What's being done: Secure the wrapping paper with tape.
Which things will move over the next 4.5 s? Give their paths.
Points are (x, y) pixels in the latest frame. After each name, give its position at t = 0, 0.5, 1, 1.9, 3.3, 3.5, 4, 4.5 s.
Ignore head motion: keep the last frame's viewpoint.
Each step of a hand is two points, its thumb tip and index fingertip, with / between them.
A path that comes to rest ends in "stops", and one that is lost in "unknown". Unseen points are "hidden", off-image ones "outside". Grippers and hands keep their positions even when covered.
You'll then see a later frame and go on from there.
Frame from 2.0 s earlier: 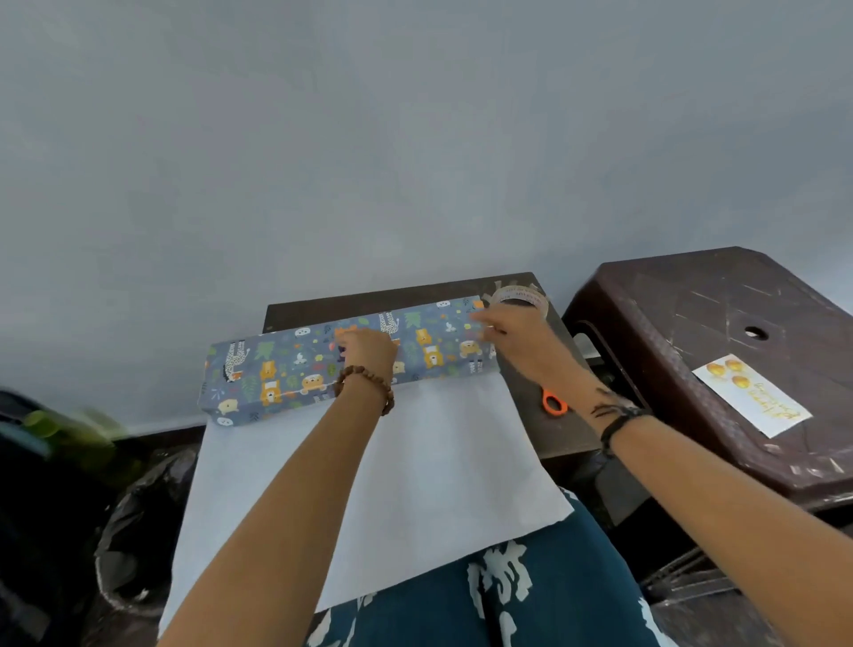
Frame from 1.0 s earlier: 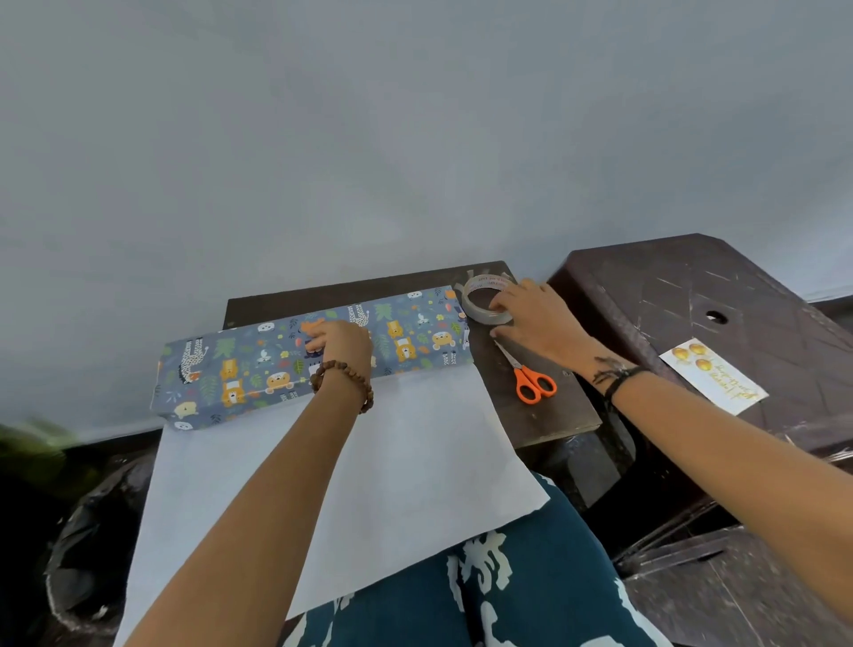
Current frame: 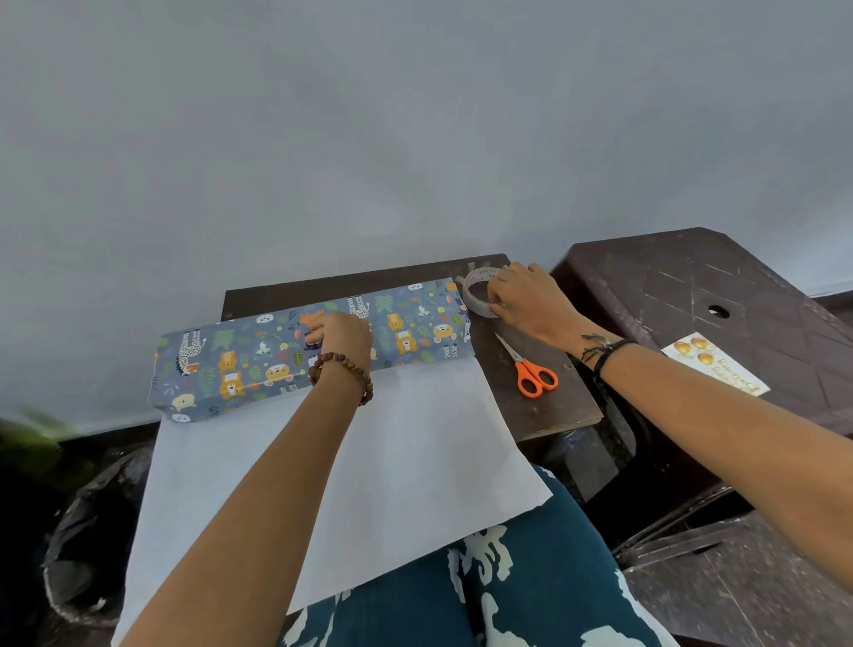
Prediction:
left hand: (331, 334)/(336, 328) (336, 330)/(339, 327) (320, 337)/(329, 336) (336, 377)/(321, 323) (340, 379)/(320, 324) (352, 384)/(321, 328) (345, 378)/(322, 328) (342, 380)/(327, 326)
right hand: (494, 295)/(498, 294) (508, 315)/(491, 300) (490, 320)/(480, 309) (352, 381)/(360, 381) (341, 373)/(351, 339) (344, 376)/(346, 333) (344, 360)/(342, 320) (369, 359)/(355, 348)

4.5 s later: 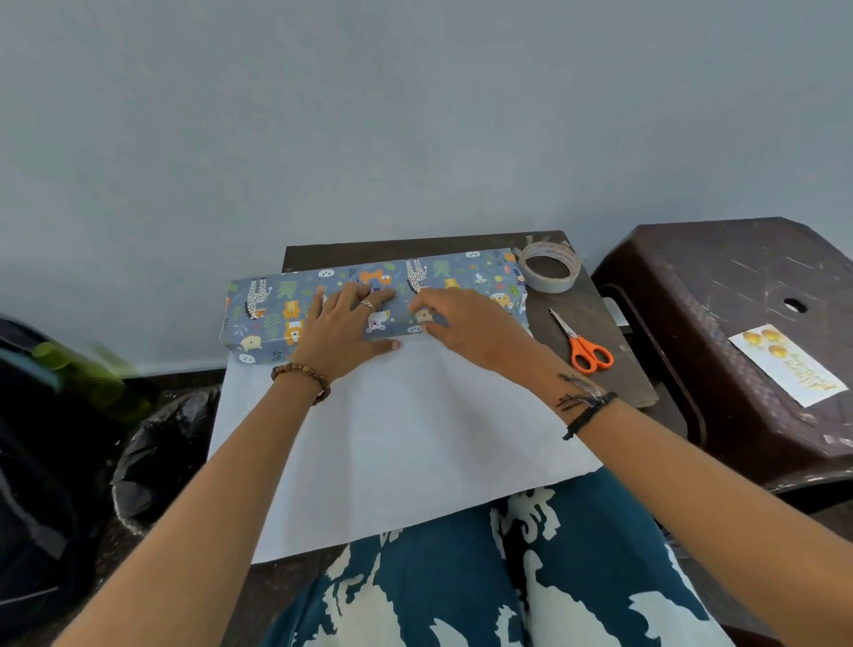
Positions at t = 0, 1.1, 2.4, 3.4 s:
box in blue animal-print wrapping paper: (377, 303) (389, 318) (394, 295) (383, 321)
left hand: (396, 338)/(385, 285) (451, 510)/(441, 458) (374, 235)/(358, 234) (391, 289)/(341, 275)
right hand: (427, 318)/(413, 307) (483, 511)/(471, 462) (423, 270)/(429, 231) (392, 339)/(420, 331)

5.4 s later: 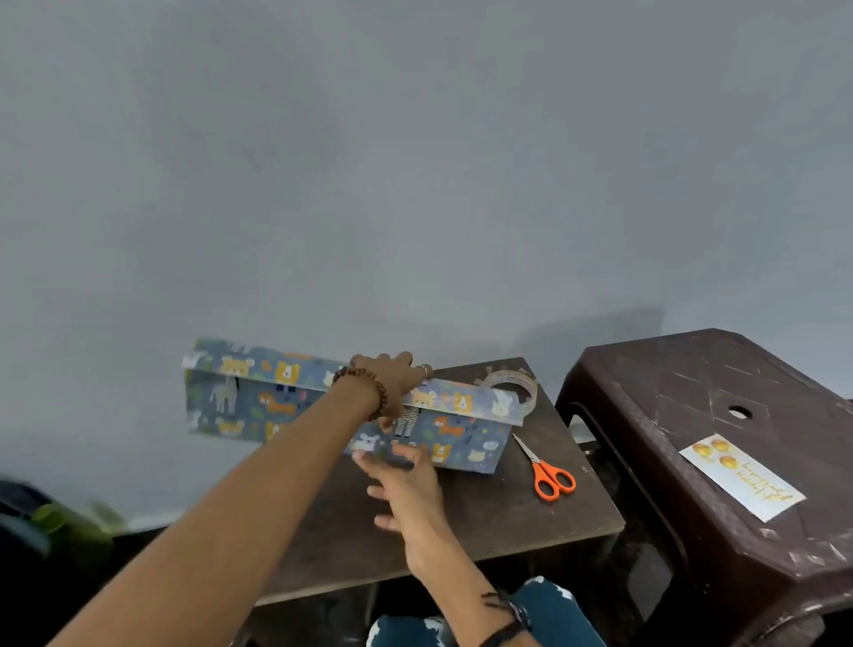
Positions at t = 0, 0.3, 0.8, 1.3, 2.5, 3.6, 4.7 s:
box in blue animal-print wrapping paper: (352, 408) (369, 411) (365, 466) (364, 483) (362, 484) (366, 485) (367, 490)
left hand: (387, 426)/(428, 368) (385, 426)/(425, 378) (396, 452)/(411, 427) (364, 433)/(367, 433) (335, 435)/(347, 427) (343, 453)/(357, 442) (329, 469)/(319, 438)
right hand: (355, 439)/(385, 439) (431, 414)/(451, 400) (414, 424)/(418, 401) (416, 425)/(406, 418) (375, 461)/(368, 454) (367, 455)/(388, 436) (382, 454)/(386, 453)

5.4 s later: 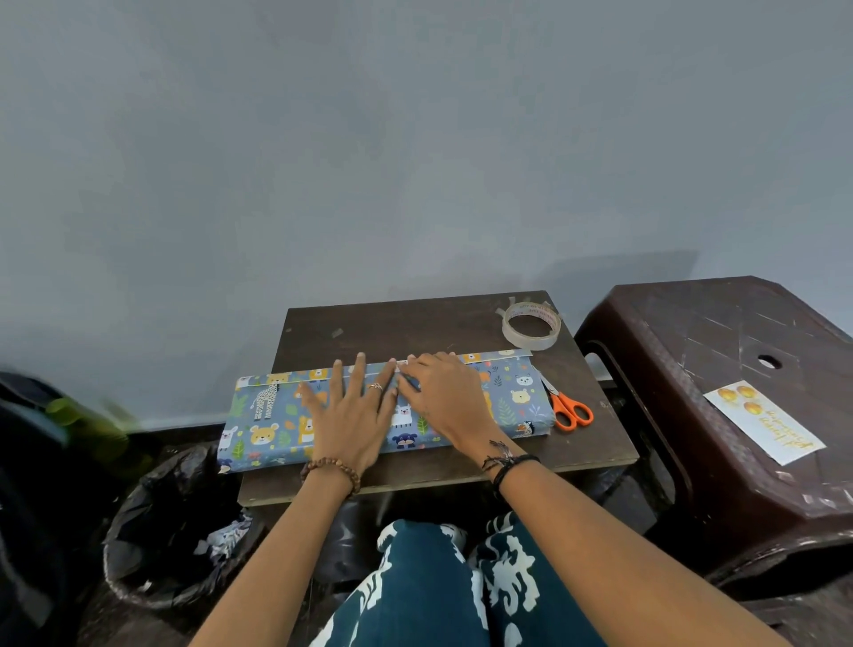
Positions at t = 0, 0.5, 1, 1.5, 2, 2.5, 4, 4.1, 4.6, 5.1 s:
left hand: (393, 388)/(390, 349) (394, 387)/(389, 352) (388, 384)/(388, 350) (386, 369)/(371, 340) (360, 329)/(366, 338) (368, 344)/(373, 349) (373, 378)/(380, 345) (374, 376)/(380, 344) (384, 367)/(412, 341) (413, 369)/(413, 337)
right hand: (401, 376)/(402, 371) (439, 368)/(447, 356) (410, 386)/(419, 363) (402, 391)/(413, 365) (393, 446)/(383, 355) (393, 430)/(387, 352) (377, 386)/(384, 351) (385, 389)/(392, 351) (414, 376)/(425, 351) (516, 302)/(503, 307)

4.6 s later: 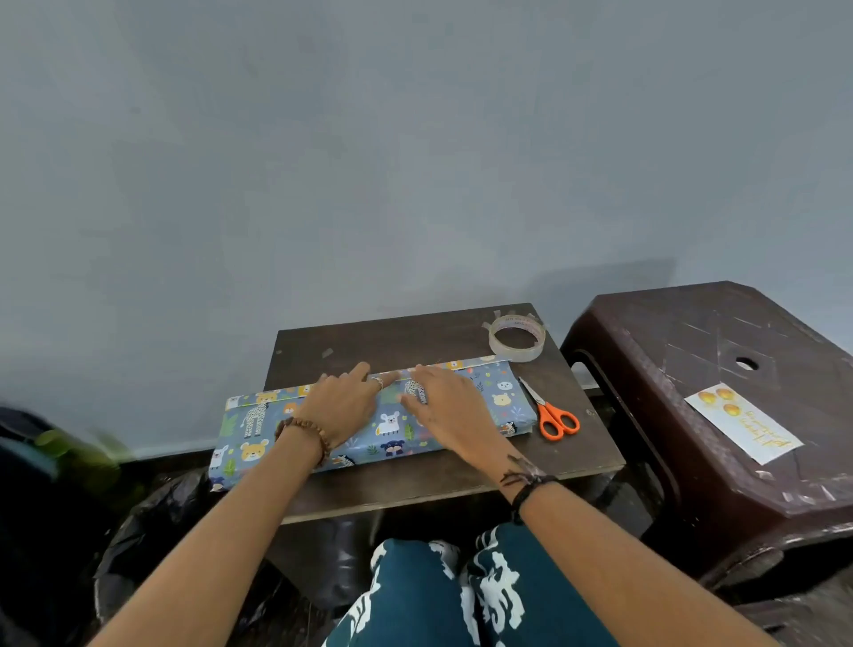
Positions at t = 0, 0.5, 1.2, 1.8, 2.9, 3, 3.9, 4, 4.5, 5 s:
small piece of clear tape: hidden (489, 324) hidden hidden (407, 343) (401, 354) (381, 380) (381, 380) (381, 382) hidden
left hand: (373, 385)/(400, 358) (402, 385)/(401, 354) (407, 388)/(403, 358) (409, 388)/(402, 358) (393, 403)/(379, 367) (393, 405)/(372, 376) (392, 406)/(367, 359) (392, 409)/(369, 355) (389, 413)/(377, 366) (402, 401)/(384, 361)
right hand: (403, 393)/(413, 368) (501, 315)/(489, 321) (492, 318)/(491, 327) (488, 309)/(485, 315) (414, 329)/(405, 335) (409, 340)/(398, 348) (384, 372)/(380, 367) (387, 379)/(381, 367) (388, 396)/(388, 387) (391, 387)/(386, 377)

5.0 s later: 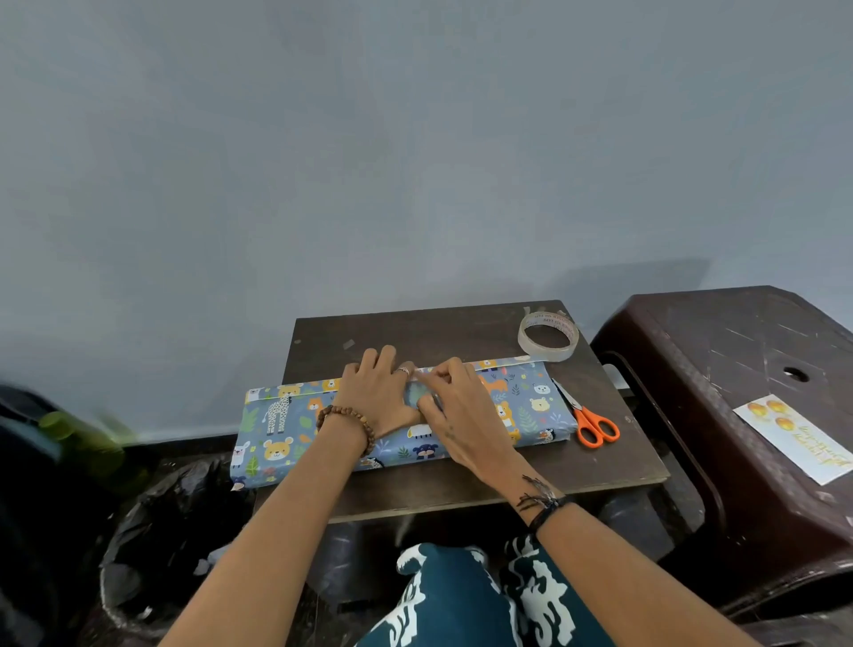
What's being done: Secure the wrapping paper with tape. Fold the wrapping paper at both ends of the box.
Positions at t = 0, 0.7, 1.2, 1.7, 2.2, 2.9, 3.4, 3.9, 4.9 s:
box in blue animal-print wrapping paper: (401, 416) (402, 417) (394, 418) (394, 417) (395, 424) (449, 212) (467, 172) (440, 376) (439, 393)
left hand: (432, 401)/(411, 357) (428, 418)/(397, 417) (465, 376)/(447, 350) (464, 392)/(439, 341) (421, 353)/(412, 342) (421, 134)/(433, 129) (398, 219)/(393, 166) (405, 400)/(403, 378) (375, 475)/(410, 444)
right hand: (425, 386)/(414, 374) (424, 390)/(422, 387) (531, 400)/(547, 415) (493, 397)/(540, 376) (482, 398)/(525, 385) (520, 174)/(517, 141) (533, 203)/(516, 150) (472, 386)/(485, 384) (504, 454)/(473, 434)

